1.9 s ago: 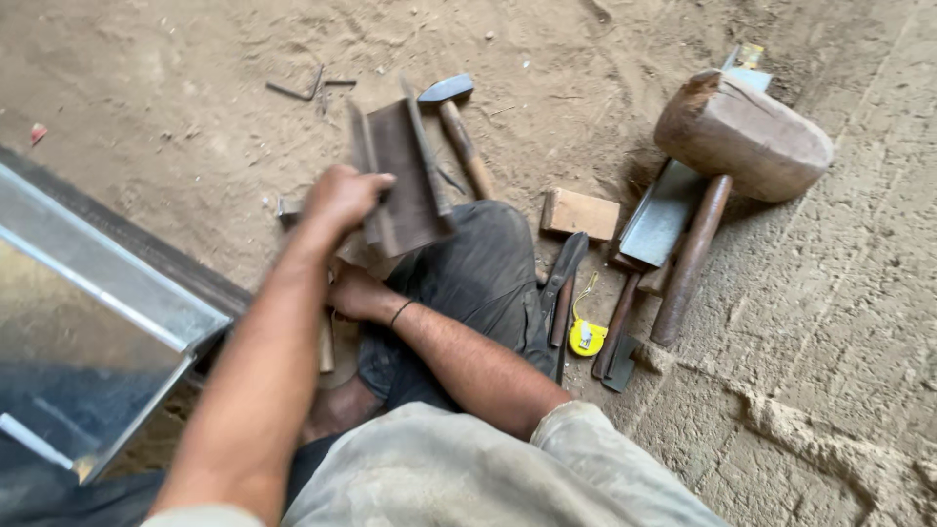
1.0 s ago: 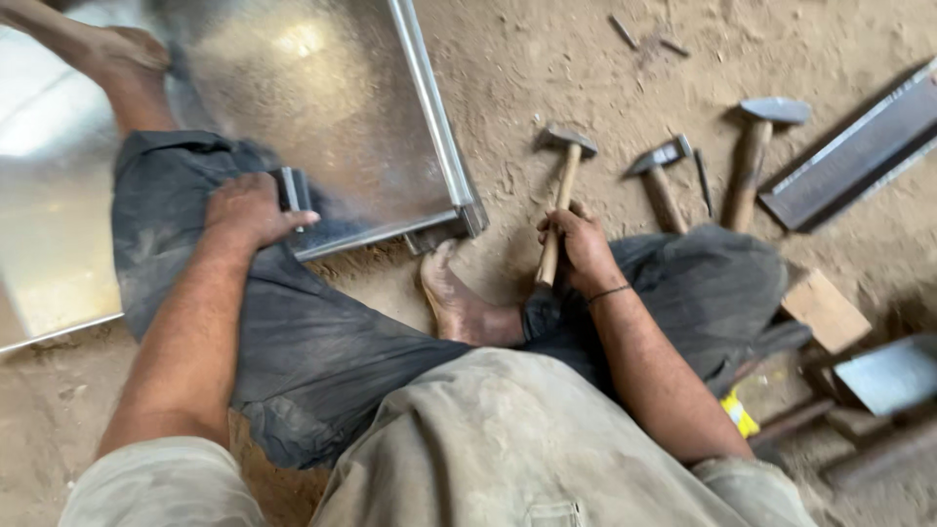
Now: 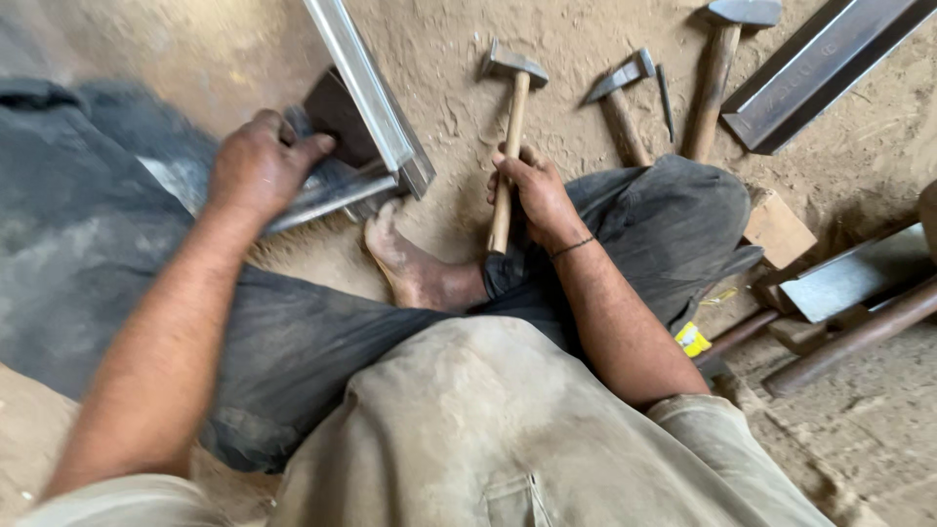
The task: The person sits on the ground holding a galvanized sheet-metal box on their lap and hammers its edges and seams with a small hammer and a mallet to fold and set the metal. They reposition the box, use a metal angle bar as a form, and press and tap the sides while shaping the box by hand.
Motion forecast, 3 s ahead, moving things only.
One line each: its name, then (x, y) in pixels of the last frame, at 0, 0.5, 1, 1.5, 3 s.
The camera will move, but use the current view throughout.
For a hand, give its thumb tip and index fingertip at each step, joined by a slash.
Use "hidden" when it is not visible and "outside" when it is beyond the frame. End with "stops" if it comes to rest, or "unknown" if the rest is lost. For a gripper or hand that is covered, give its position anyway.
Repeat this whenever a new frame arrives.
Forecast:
small hammer with long pale handle: (511, 146) (518, 142) (537, 169) (548, 134) (732, 30)
flat dark iron dolly with handle: (329, 124) (344, 113) (360, 101) (372, 98) (360, 80)
left hand: (326, 144)/(284, 134) (344, 123)/(314, 112) (340, 116)/(315, 120) (358, 117)/(320, 117) (366, 92)/(315, 75)
right hand: (496, 155)/(493, 150) (508, 165)/(505, 156) (518, 210)/(523, 172) (525, 201)/(529, 192) (584, 155)/(583, 152)

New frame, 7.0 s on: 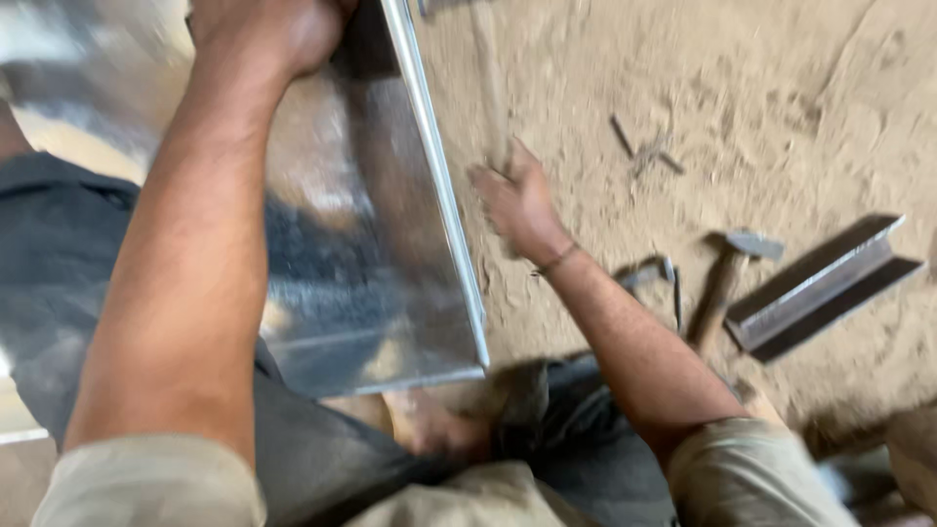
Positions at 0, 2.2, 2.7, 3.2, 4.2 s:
small hammer with long pale handle: (495, 110) outside (634, 8) (526, 30) (513, 118)
flat dark iron dolly with handle: (351, 37) outside outside outside (359, 73)
right hand: (554, 127)/(547, 127) (522, 27)/(530, 37) (555, 21)/(539, 57) (538, 67)/(532, 85) (508, 181)/(516, 173)

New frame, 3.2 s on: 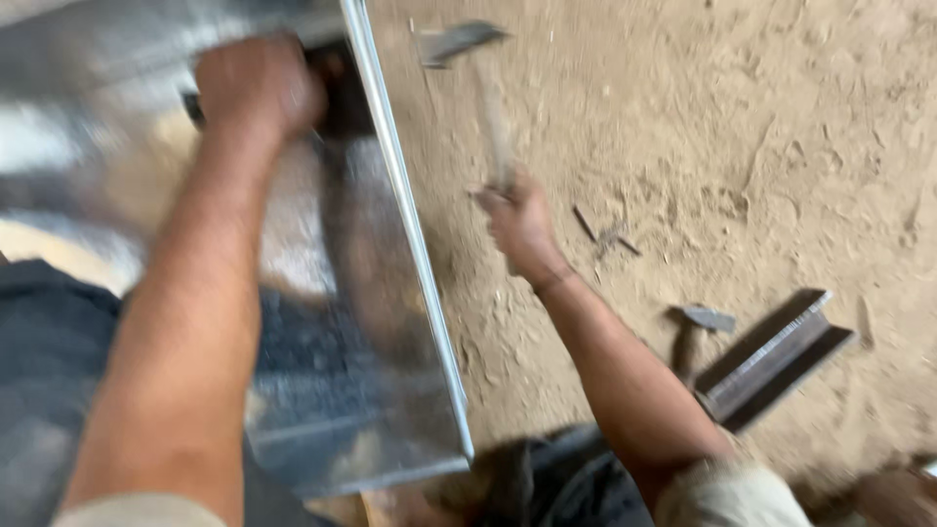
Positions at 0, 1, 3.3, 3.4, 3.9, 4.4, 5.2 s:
small hammer with long pale handle: (495, 139) (485, 209) (503, 412) (503, 412) (503, 412) (503, 412) (481, 378)
flat dark iron dolly with handle: (328, 91) (345, 172) outside outside outside outside outside
galvanized sheet-metal box: (249, 242) (249, 242) (249, 242) (249, 242) (53, 323) (192, 395) (228, 378)
left hand: (321, 69)/(298, 62) (330, 160)/(325, 145) unknown
right hand: (506, 167)/(501, 181) (483, 263)/(489, 255) unknown

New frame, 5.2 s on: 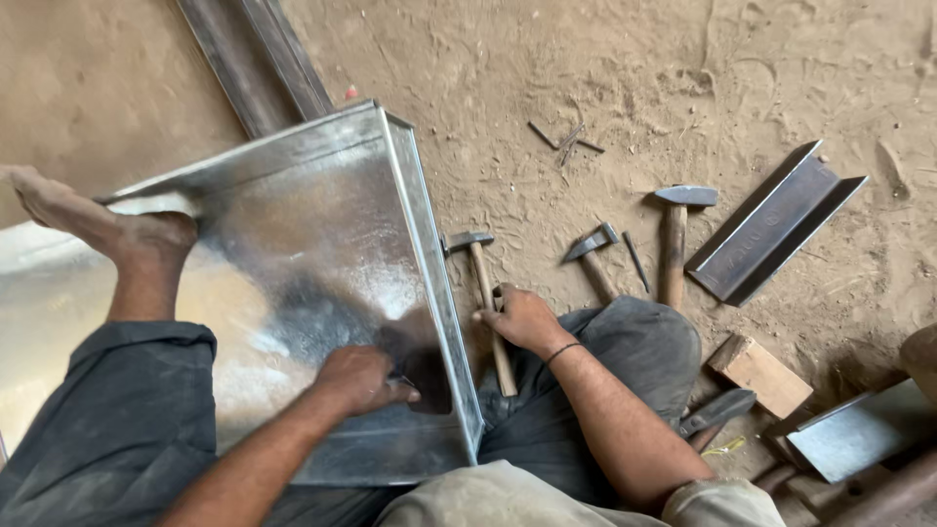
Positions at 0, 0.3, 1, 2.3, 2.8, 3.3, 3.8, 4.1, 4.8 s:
small hammer with long pale handle: (488, 305) (494, 299) (526, 279) (776, 16) (737, 33) (616, 100) (514, 156) (550, 148) (763, 112)
flat dark iron dolly with handle: (410, 373) (330, 250) (341, 146) (350, 109) (350, 111) (339, 94) (333, 105) (349, 105) (352, 111)
left hand: (409, 402)/(378, 382) (322, 282)/(297, 278) (346, 170)/(320, 159) (357, 151)/(336, 150) (365, 152)/(339, 149) (352, 144)/(322, 146) (351, 144)/(327, 143) (354, 146)/(332, 149) (358, 152)/(341, 137)
right hand: (484, 312)/(502, 301) (493, 308)/(498, 301) (509, 292)/(514, 275) (699, 36)/(680, 59) (696, 46)/(685, 48) (575, 115)/(574, 116) (538, 201)/(542, 189) (566, 157)/(574, 141) (632, 137)/(647, 119)

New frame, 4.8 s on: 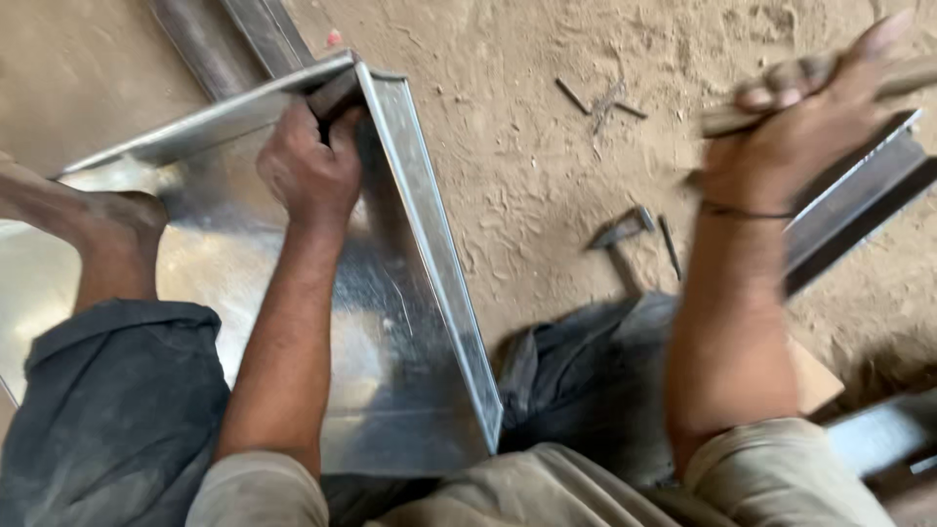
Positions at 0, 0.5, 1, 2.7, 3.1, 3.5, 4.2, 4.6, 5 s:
small hammer with long pale handle: (890, 82) (597, 108) (490, 155) (725, 86) (759, 105) (743, 92) (716, 71) (675, 79) (513, 191)
flat dark iron dolly with handle: (332, 100) (330, 89) (311, 95) (303, 83) (305, 84) (302, 82) (294, 79) (300, 81) (300, 162)
left hand: (345, 115)/(321, 95) (341, 104)/(324, 91) (330, 101)/(314, 95) (327, 93)/(311, 83) (322, 84)/(304, 76) (317, 90)/(302, 85) (317, 80)/(304, 73) (313, 83)/(304, 85) (291, 148)/(280, 181)
right hand: (697, 105)/(718, 77) (562, 161)/(576, 137) (501, 211)/(513, 181) (585, 160)/(590, 140) (570, 161)/(578, 140) (555, 158)/(566, 133) (530, 145)/(539, 154) (508, 174)/(513, 177) (489, 227)/(490, 214)

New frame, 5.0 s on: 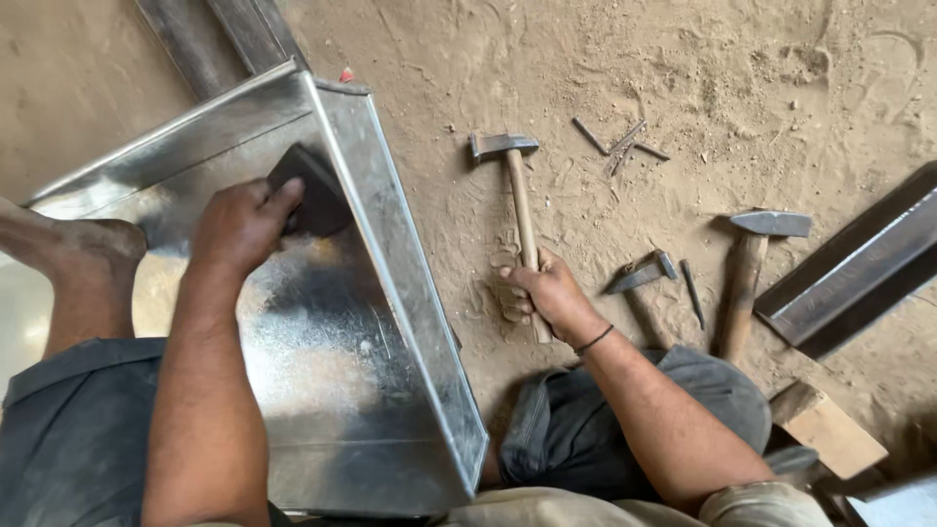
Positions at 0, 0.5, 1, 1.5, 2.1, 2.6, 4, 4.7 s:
small hammer with long pale handle: (523, 227) (509, 194) (514, 199) (298, 280) (334, 196) (334, 244) (520, 221) (618, 149)
flat dark iron dolly with handle: (305, 193) (353, 253) (401, 311) (375, 347) (375, 347) (375, 347) (350, 113) hidden
galvanized sheet-metal box: (249, 300) (274, 303) (219, 312) (273, 293) (282, 300) (256, 316) (246, 307) (246, 307)
left hand: (294, 181)/(283, 212) (338, 142)/(310, 144) (393, 300)/(369, 305) (273, 250)/(284, 244) (337, 159)/(335, 143) (318, 208)/(313, 182) (349, 119)/(326, 93) unknown
right hand: (497, 264)/(499, 250) (493, 231)/(503, 233) (500, 278)/(515, 268) (447, 361)/(457, 300) (449, 367)/(448, 309) (437, 386)/(449, 347) (533, 246)/(537, 254) (568, 170)/(567, 185)

